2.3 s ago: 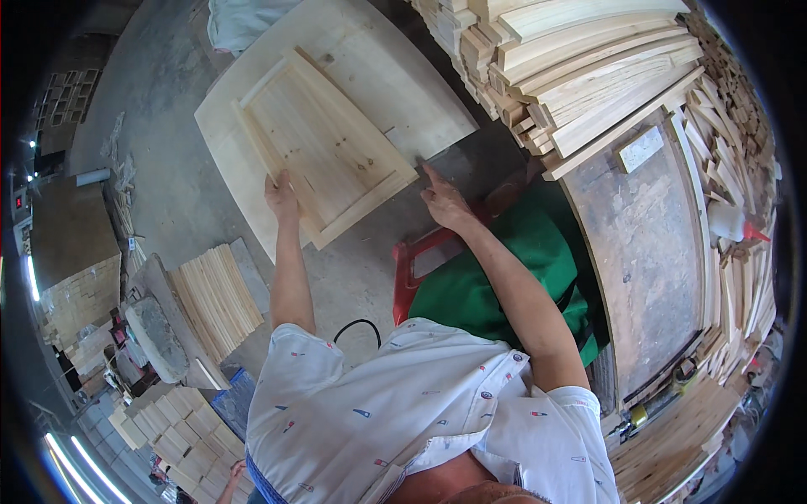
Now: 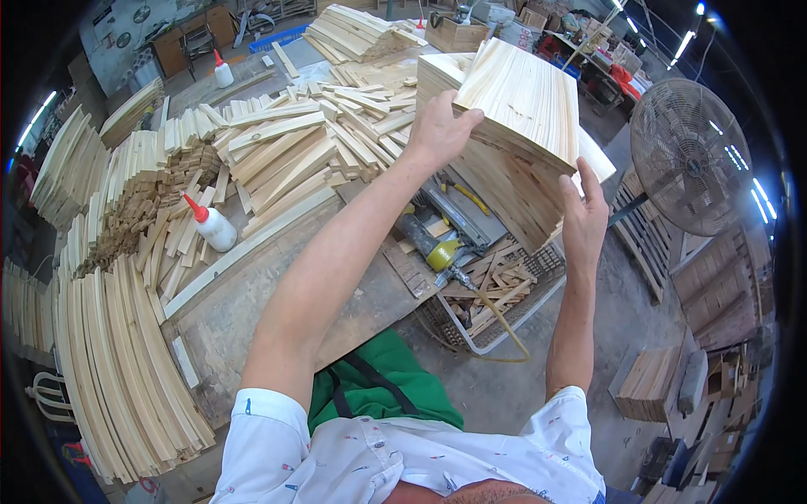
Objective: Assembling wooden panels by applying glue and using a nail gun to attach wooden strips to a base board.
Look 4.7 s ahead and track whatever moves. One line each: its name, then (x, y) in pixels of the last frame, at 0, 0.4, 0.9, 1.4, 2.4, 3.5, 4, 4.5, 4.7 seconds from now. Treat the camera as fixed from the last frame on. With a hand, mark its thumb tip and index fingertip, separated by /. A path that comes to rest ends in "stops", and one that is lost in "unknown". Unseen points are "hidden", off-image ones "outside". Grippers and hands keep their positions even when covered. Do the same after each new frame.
flat wooden base board: (520, 98) (462, 124) (293, 288) (292, 323) (285, 310) (292, 309) stops
white glue bottle with red nozzle: (214, 228) (214, 228) (214, 228) (214, 228) (214, 228) (199, 261) (301, 297) (287, 290) (283, 238)
left hand: (212, 434)/(201, 439) (307, 392)/(307, 379) (360, 186)/(335, 169) (284, 229)/(273, 222) (195, 356)/(185, 343) (177, 438)/(154, 428) (220, 345)/(191, 327) (217, 319)/(193, 315) (240, 340)/(211, 320)
right hand: (283, 389)/(281, 384) (367, 304)/(356, 294) (453, 222)/(468, 196) (379, 305)/(381, 265) (359, 346)/(348, 347) (267, 318)/(260, 334) (342, 379)/(336, 381) (336, 402)/(330, 400) (290, 338)/(288, 325)

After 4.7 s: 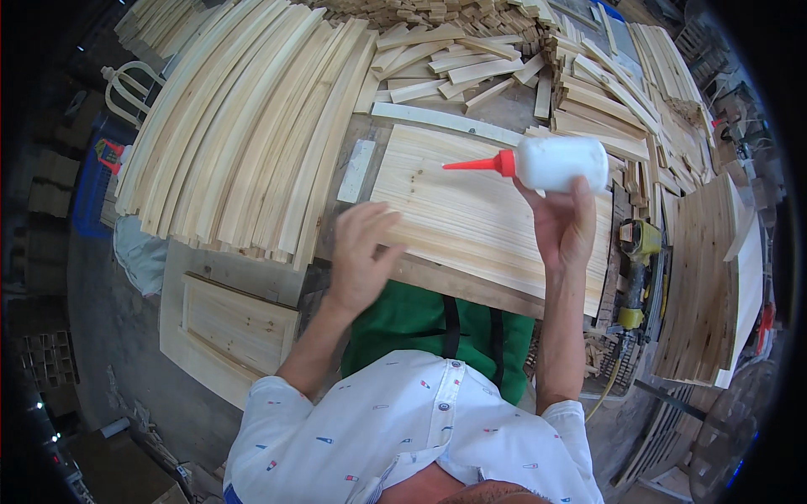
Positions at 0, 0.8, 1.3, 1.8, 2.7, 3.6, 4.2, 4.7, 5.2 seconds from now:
white glue bottle with red nozzle: (555, 164) (464, 93) (461, 93) (518, 111) (639, 183) (644, 214) (644, 289) (597, 213) (468, 96)
left hand: (473, 201)/(453, 155) (481, 201)/(466, 159) (370, 239)/(367, 211) (410, 257)/(407, 227) (482, 251)/(488, 224) (410, 242)/(412, 216) (383, 254)/(383, 228) (275, 272)/(258, 248) (231, 279)/(212, 260)
right hand: (519, 247)/(511, 231) (520, 187)/(500, 167) (510, 123)/(510, 112) (509, 113)/(525, 105) (622, 161)/(635, 157) (652, 221)/(662, 220) (650, 230)/(664, 238) (544, 136)/(575, 136) (527, 147)/(553, 137)

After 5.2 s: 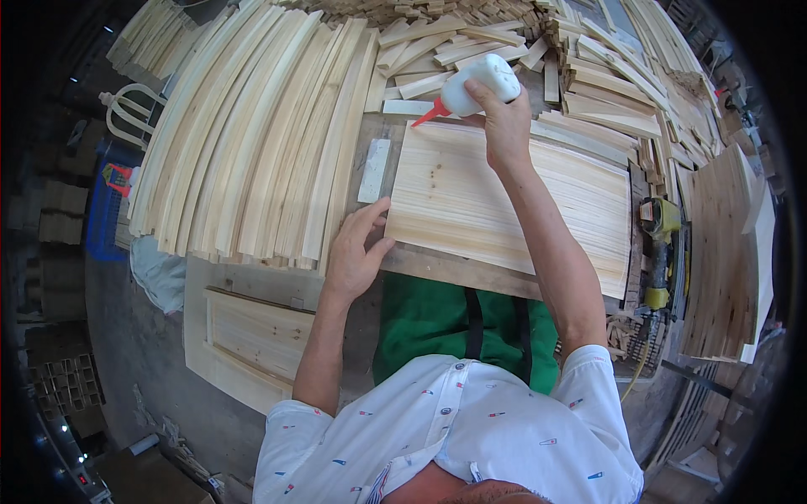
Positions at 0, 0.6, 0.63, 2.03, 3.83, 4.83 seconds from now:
white glue bottle with red nozzle: (477, 87) (474, 159) (473, 165) (643, 280) (535, 86) (545, 94)
left hand: (256, 292)/(234, 275) (349, 283)/(337, 256) (356, 283)/(345, 255) (527, 247)/(552, 212) (356, 204)/(357, 164) (461, 57)/(437, 34)
right hand: (543, 135)/(567, 123) (545, 173)/(544, 149) (530, 170)/(528, 145) (612, 251)/(631, 236) (680, 196)/(660, 177) (516, 265)/(500, 251)

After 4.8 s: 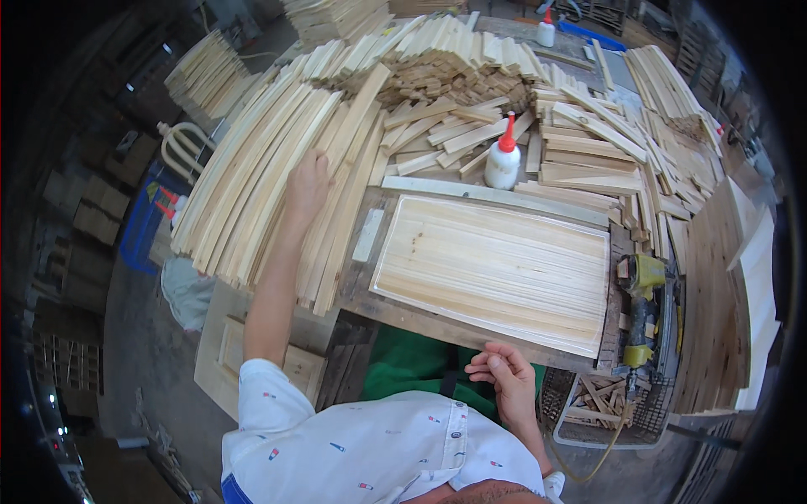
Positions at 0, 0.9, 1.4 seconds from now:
long wooden strip: (324, 154) (497, 260) (532, 264)
left hand: (434, 136)/(417, 116) (425, 180)/(417, 182) (431, 232)/(437, 232)
right hand: (465, 312)/(453, 301) (527, 400)/(524, 388) (598, 272)/(591, 258)

